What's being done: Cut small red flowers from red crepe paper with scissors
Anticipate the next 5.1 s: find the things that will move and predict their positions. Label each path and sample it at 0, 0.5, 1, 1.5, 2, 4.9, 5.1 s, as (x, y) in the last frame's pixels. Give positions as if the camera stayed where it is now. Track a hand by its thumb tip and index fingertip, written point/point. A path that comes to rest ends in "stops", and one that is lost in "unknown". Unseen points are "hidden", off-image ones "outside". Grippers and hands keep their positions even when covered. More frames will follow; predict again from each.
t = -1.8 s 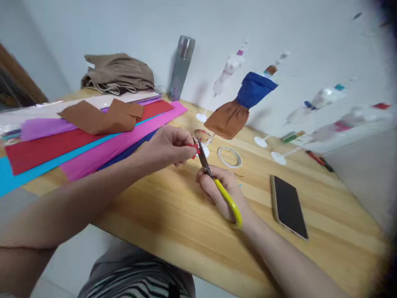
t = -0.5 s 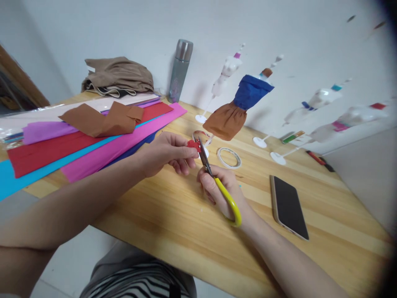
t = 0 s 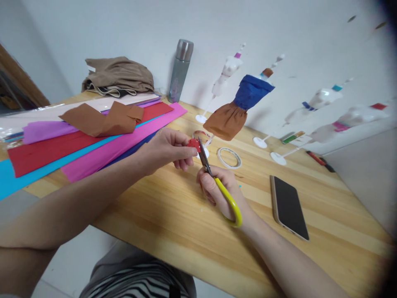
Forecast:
small red crepe paper flower: (194, 145) (195, 145) (196, 145) (196, 145) (195, 144) (188, 130) (190, 134)
left hand: (200, 154)/(192, 161) (201, 153)/(192, 161) (202, 153)/(196, 162) (202, 153)/(196, 162) (201, 153)/(193, 161) (187, 133)/(183, 142) (190, 137)/(185, 144)

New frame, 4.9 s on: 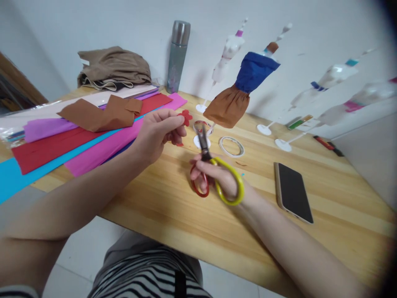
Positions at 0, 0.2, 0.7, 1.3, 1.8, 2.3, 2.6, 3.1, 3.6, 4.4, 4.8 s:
scissors with yellow and red handles: hidden (213, 162) (189, 187) stops
small red crepe paper flower: (185, 118) (188, 122) (206, 156) (204, 164) (207, 154) (206, 152) (204, 153) (204, 153) (204, 155) (201, 159) (202, 161)
left hand: (185, 121)/(181, 130) (189, 125)/(183, 133) (207, 161)/(198, 165) (202, 166)/(200, 172) (207, 157)/(201, 166) (197, 155)/(202, 159) (199, 158)/(204, 165) (201, 159)/(203, 168) (199, 161)/(201, 170) (196, 166)/(196, 174) (199, 166)/(197, 173)

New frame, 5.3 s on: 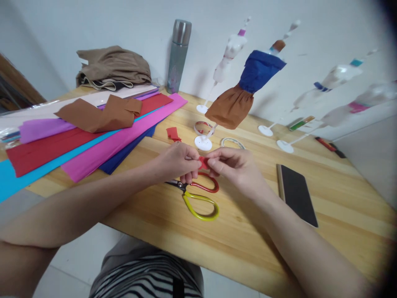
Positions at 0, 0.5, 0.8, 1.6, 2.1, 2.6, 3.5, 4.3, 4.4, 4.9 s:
small red crepe paper flower: (203, 163) (206, 153) (206, 154) (209, 170) (210, 168) (208, 161) (210, 156) stops
left hand: (198, 167)/(197, 175) (204, 160)/(208, 162) (204, 157)/(204, 160) (208, 171)/(202, 174) (210, 170)/(201, 174) (203, 163)/(202, 167) (205, 159)/(207, 163) stops
right hand: (203, 162)/(208, 166) (205, 152)/(211, 160) (203, 153)/(207, 159) (211, 170)/(208, 164) (212, 165)/(210, 164) (211, 162)/(214, 157) (210, 157)/(215, 163) (212, 159)/(216, 161) stops

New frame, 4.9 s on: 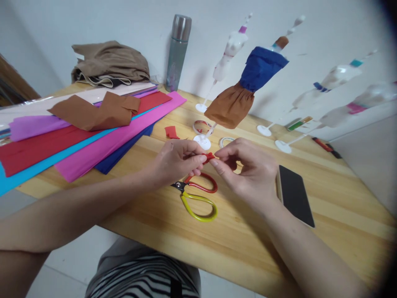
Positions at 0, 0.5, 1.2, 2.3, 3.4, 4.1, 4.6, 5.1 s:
small red crepe paper flower: (210, 156) (209, 158) (209, 159) (207, 163) (227, 144) (210, 158) (210, 157) (218, 155)
left hand: (204, 160)/(206, 163) (204, 162)/(206, 165) (203, 166)/(204, 169) (203, 168)/(201, 173) (242, 113)/(223, 142) (226, 145)/(207, 159) (211, 162)/(204, 165) (217, 158)/(211, 159)
right hand: (212, 157)/(216, 164) (213, 159)/(216, 170) (212, 158)/(215, 168) (211, 158)/(216, 166) (233, 141)/(235, 150) (215, 155)/(216, 159) (212, 155)/(217, 159) (225, 154)/(224, 162)

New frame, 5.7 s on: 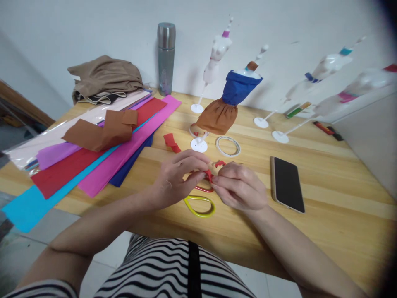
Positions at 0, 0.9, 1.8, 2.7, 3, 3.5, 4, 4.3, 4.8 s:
scissors with yellow and red handles: (189, 197) (189, 197) (189, 197) (213, 175) (224, 165) (217, 168) (228, 165) stops
small red crepe paper flower: (209, 175) (208, 167) (202, 164) (193, 151) (194, 151) (194, 154) (204, 166) stops
left hand: (203, 169)/(207, 175) (209, 170)/(204, 170) (206, 165)/(200, 169) (195, 152)/(190, 157) (198, 153)/(193, 158) (197, 154)/(193, 162) (206, 168)/(203, 174) (207, 169)/(205, 176) (202, 159)/(205, 165)
right hand: (210, 180)/(205, 185) (210, 167)/(216, 174) (200, 189)/(196, 184) unknown

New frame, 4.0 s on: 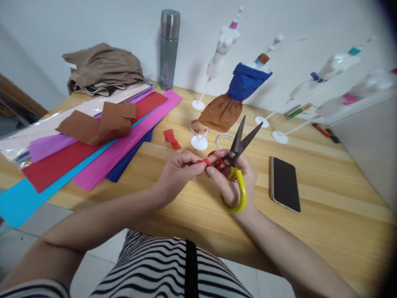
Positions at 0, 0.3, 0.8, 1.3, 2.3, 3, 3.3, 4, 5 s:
scissors with yellow and red handles: (232, 163) (232, 163) (234, 161) (231, 162) (206, 175) (215, 170) (209, 172) (208, 175) (205, 176)
small red crepe paper flower: (206, 163) (206, 164) (206, 165) (206, 166) (193, 149) (197, 152) (197, 151) (197, 152) (198, 155)
left hand: (207, 165)/(204, 171) (208, 166)/(206, 173) (204, 156)/(206, 162) (208, 167)/(201, 174) (195, 148)/(191, 154) (200, 152)/(194, 157) (198, 151)/(193, 157) (197, 152)/(190, 159) (198, 155)/(196, 161)
right hand: (204, 165)/(216, 156) (203, 165)/(216, 157) (208, 163)/(218, 155) (207, 164)/(213, 156) (199, 178)/(194, 175) (204, 169)/(201, 168) (203, 172)/(197, 172) (199, 176)/(194, 174) (198, 177)/(190, 174)

